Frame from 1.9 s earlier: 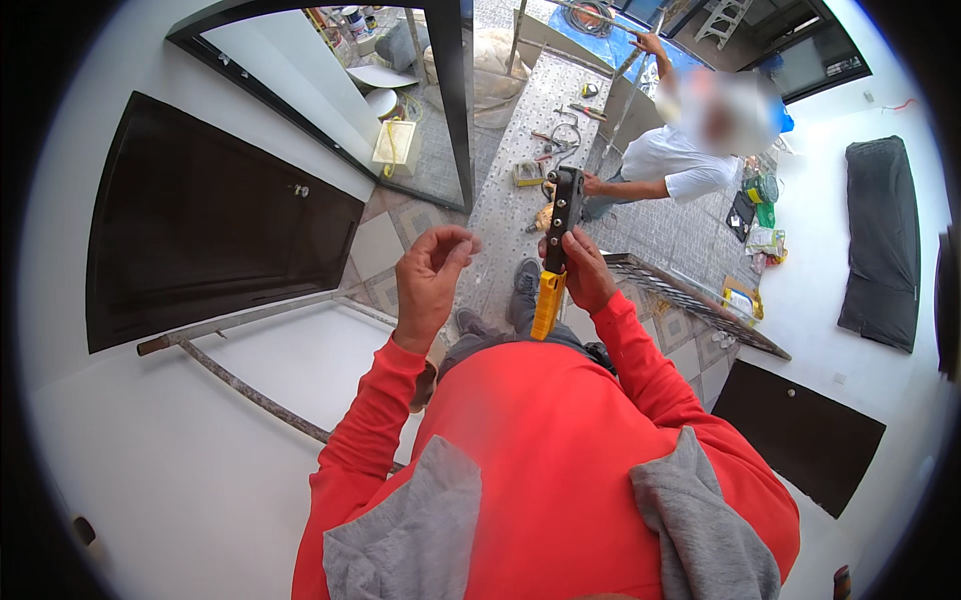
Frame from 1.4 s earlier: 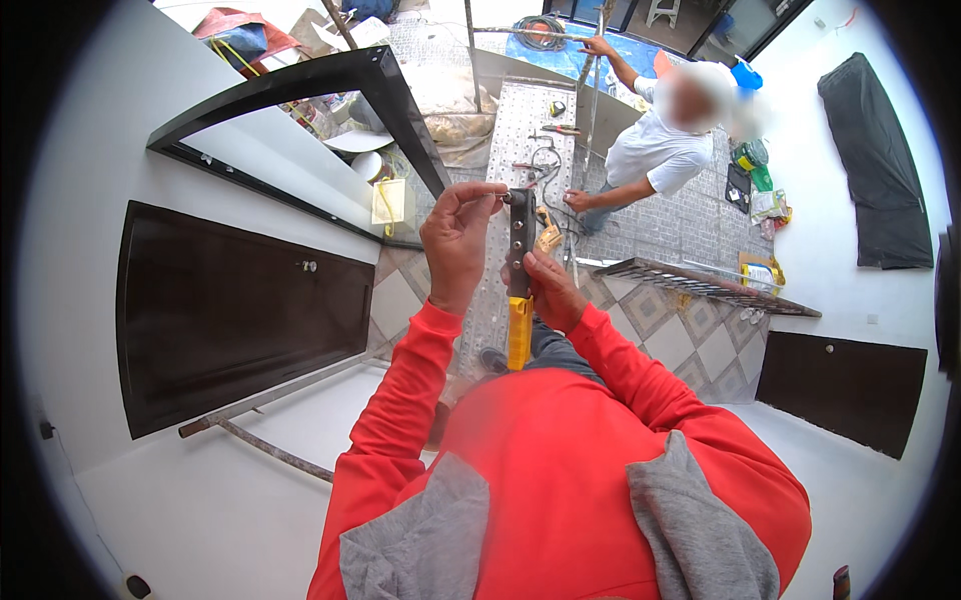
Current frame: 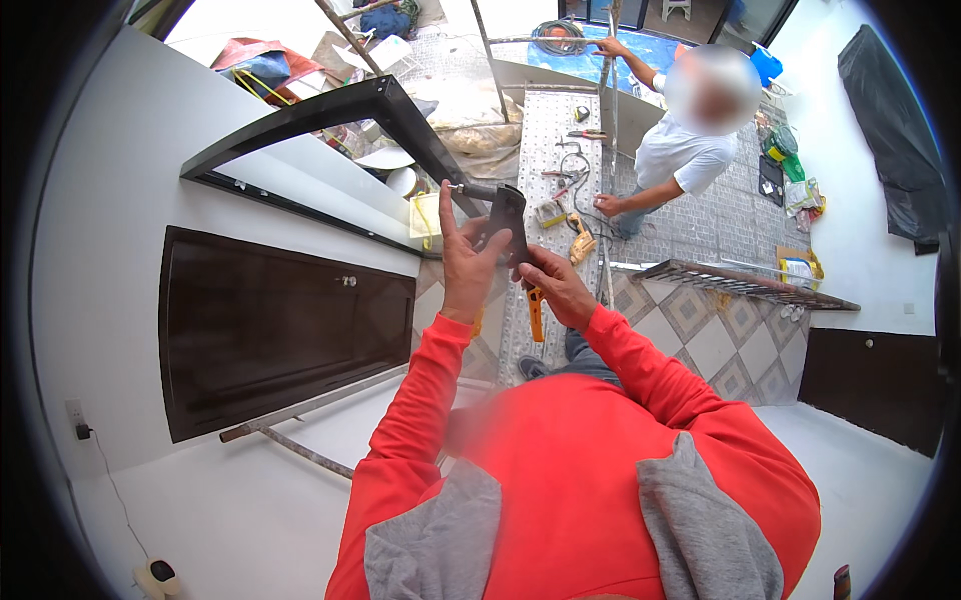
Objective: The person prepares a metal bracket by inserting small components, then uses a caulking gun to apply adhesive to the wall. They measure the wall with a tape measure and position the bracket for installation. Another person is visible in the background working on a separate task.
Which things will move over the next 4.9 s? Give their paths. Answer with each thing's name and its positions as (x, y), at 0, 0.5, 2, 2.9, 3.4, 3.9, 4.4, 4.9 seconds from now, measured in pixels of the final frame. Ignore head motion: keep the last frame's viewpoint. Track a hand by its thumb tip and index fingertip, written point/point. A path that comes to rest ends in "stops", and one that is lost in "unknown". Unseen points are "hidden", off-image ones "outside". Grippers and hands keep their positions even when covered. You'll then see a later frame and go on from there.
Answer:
hand riveter with yellow handles: (508, 252) (545, 256) (567, 313) (536, 258) (541, 268) (541, 288) (535, 313) (554, 302)
left hand: (510, 235)/(444, 183) (532, 239)/(463, 181) (481, 392)/(493, 391) (487, 380)/(483, 381) (505, 394)/(504, 399) (524, 420)/(526, 422) (518, 442)/(519, 445) (469, 393)/(463, 383)
right hand: (521, 265)/(510, 252) (535, 259)/(514, 243) (582, 289)/(576, 287) (529, 234)/(531, 240) (525, 245)/(528, 257) (527, 266)/(533, 279) (521, 291)/(523, 303) (551, 282)/(551, 291)

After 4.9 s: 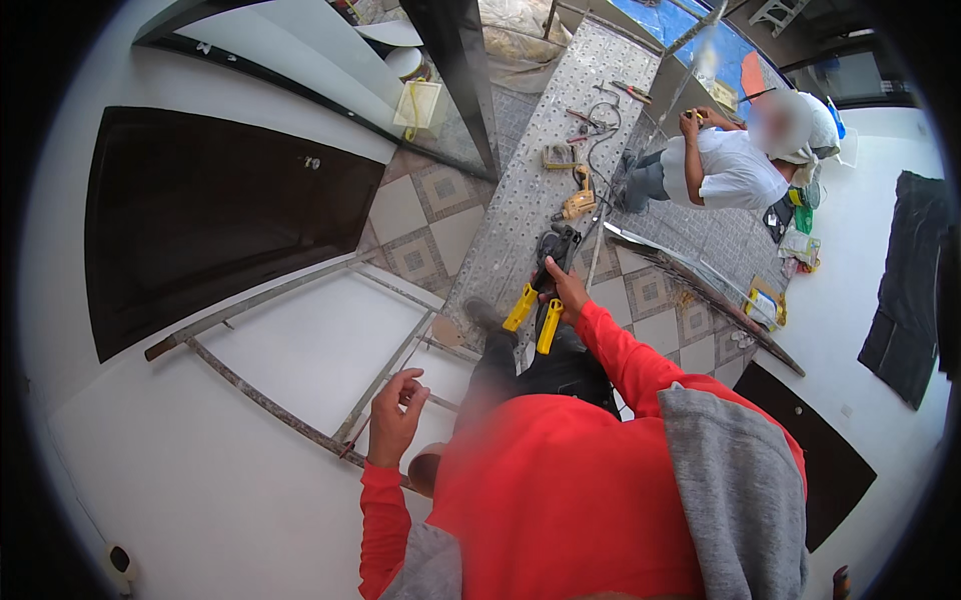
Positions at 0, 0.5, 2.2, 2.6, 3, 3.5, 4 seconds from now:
hand riveter with yellow handles: (542, 285) (586, 286) (544, 194) (548, 182) stops
black tape measure with green blade: hidden hidden hidden hidden hidden (612, 324) (654, 312)
left hand: (425, 389)/(420, 372) (543, 181)/(544, 136) unknown
right hand: (547, 259)/(542, 267) (592, 265)/(577, 263) (544, 189)/(548, 199) (551, 208)/(559, 216) (603, 326)/(606, 330) (611, 314)/(604, 323) (650, 288)/(640, 296)

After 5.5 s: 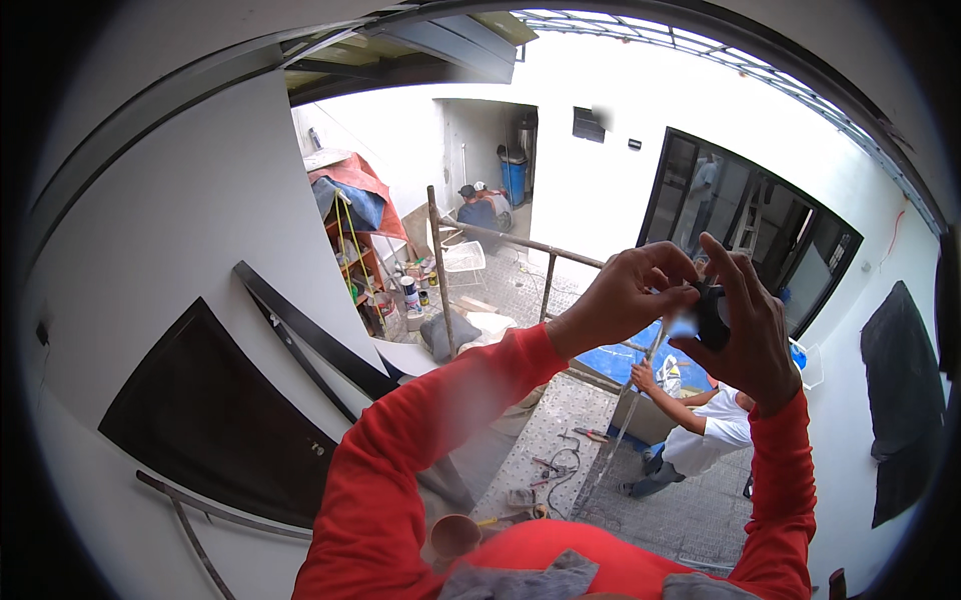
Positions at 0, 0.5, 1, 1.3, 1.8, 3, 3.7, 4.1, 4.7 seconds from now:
black tape measure with green blade: (712, 316) (689, 320) (658, 516) (617, 577) (654, 518) (614, 586) (600, 519) (616, 582) (610, 573)
left hand: (696, 302)/(690, 283) (607, 302)/(598, 285) (486, 284)/(490, 277) (409, 346)/(429, 309) (388, 341)/(383, 324) (385, 344)/(380, 342) stops
right hand: (666, 344)/(705, 239) (656, 355)/(682, 264) (638, 520)/(648, 511) (620, 554)/(612, 567) (642, 497)/(647, 515) (603, 575)/(611, 574) (583, 512)/(589, 512) (596, 574)/(605, 577) (594, 562)/(601, 568)

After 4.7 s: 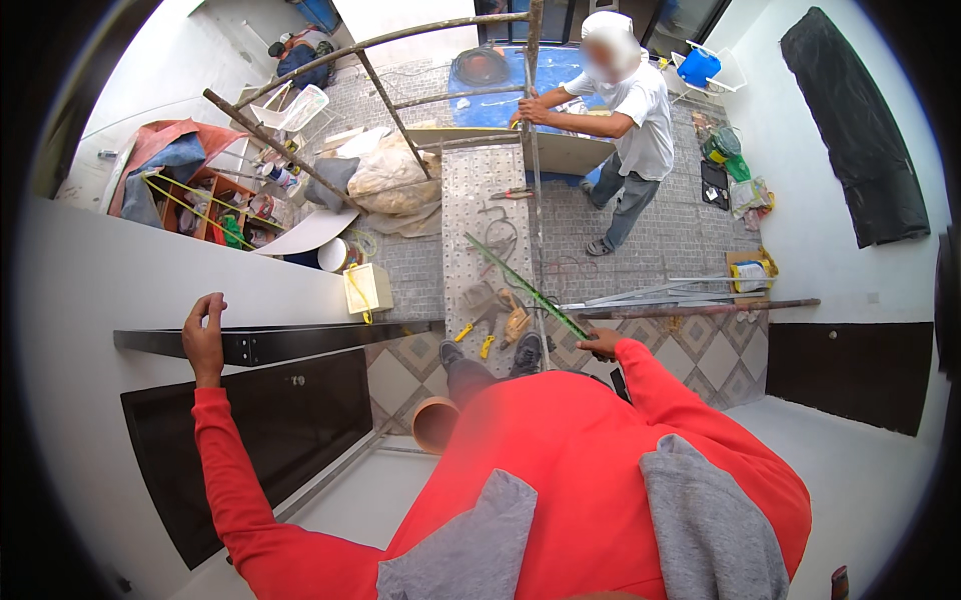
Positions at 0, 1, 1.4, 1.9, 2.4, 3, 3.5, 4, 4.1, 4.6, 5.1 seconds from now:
black tape measure with green blade: (598, 348) (597, 356) (597, 353) (598, 352) (599, 353) (587, 342) (421, 273) (304, 199) (329, 181) (257, 265) (137, 302)
left hand: (216, 295)/(218, 297) (215, 294)/(218, 296) (214, 294)/(217, 296) (214, 295)/(217, 297) (214, 296)/(217, 297) (222, 295)/(221, 296) (197, 286)/(220, 262) (88, 412)/(93, 392) (82, 453)/(83, 435) unknown
right hand: (574, 345)/(587, 343) (575, 354)/(586, 351) (572, 351)/(587, 355) (574, 352)/(588, 354) (574, 353)/(590, 355) (572, 334)/(577, 340) (425, 262)/(423, 255) (354, 188)/(342, 173) (409, 169)/(397, 148) (419, 173)/(418, 169) (254, 171)/(258, 171)

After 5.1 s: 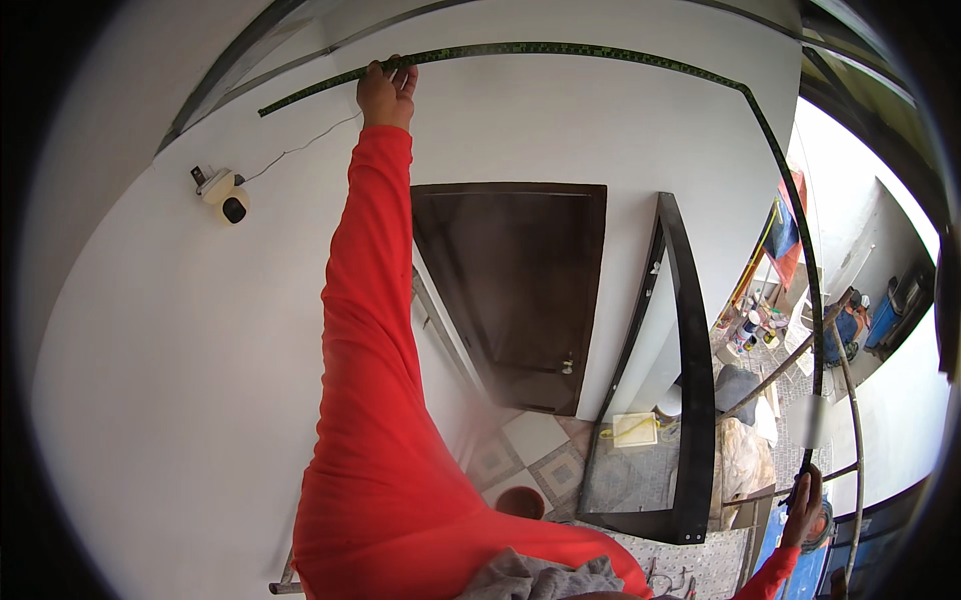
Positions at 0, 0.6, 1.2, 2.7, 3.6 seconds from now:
black tape measure with green blade: (799, 492) (830, 387) (869, 305) hidden hidden
left hand: (372, 67)/(378, 61) (287, 59)/(290, 51) (273, 72)/(272, 60) (258, 60)/(263, 52) (274, 55)/(262, 47)
right hand: (808, 476)/(805, 468) (846, 366)/(828, 357) (888, 273)/(869, 273) unknown

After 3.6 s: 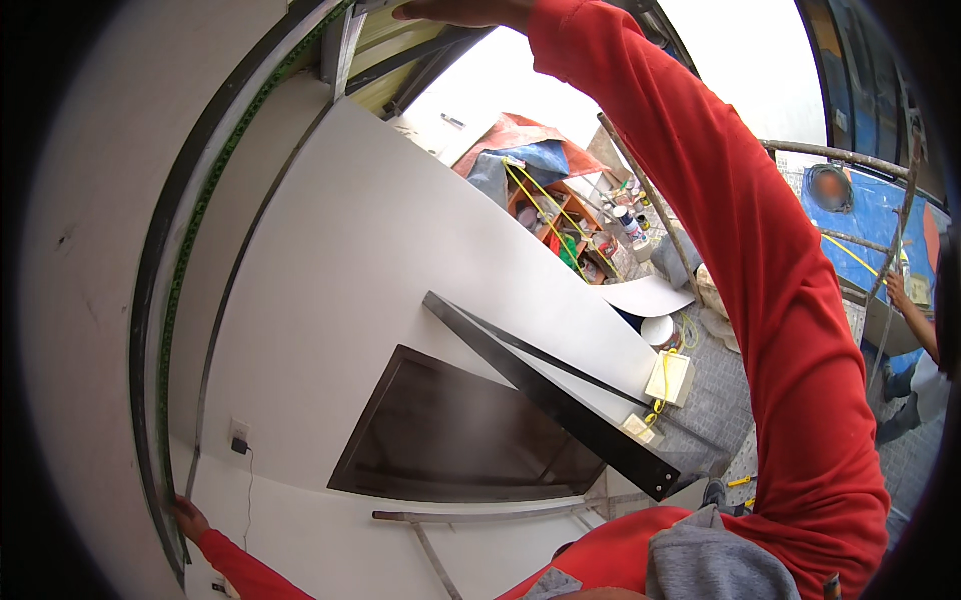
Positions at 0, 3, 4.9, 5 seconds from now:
black tape measure with green blade: hidden hidden (801, 410) (807, 431)
left hand: (175, 493)/(165, 491) (188, 495)/(186, 487) (725, 417)/(729, 399) (747, 430)/(748, 410)
right hand: (403, 8)/(464, 8) (609, 47)/(606, 46) (798, 416)/(797, 372) (802, 433)/(804, 389)

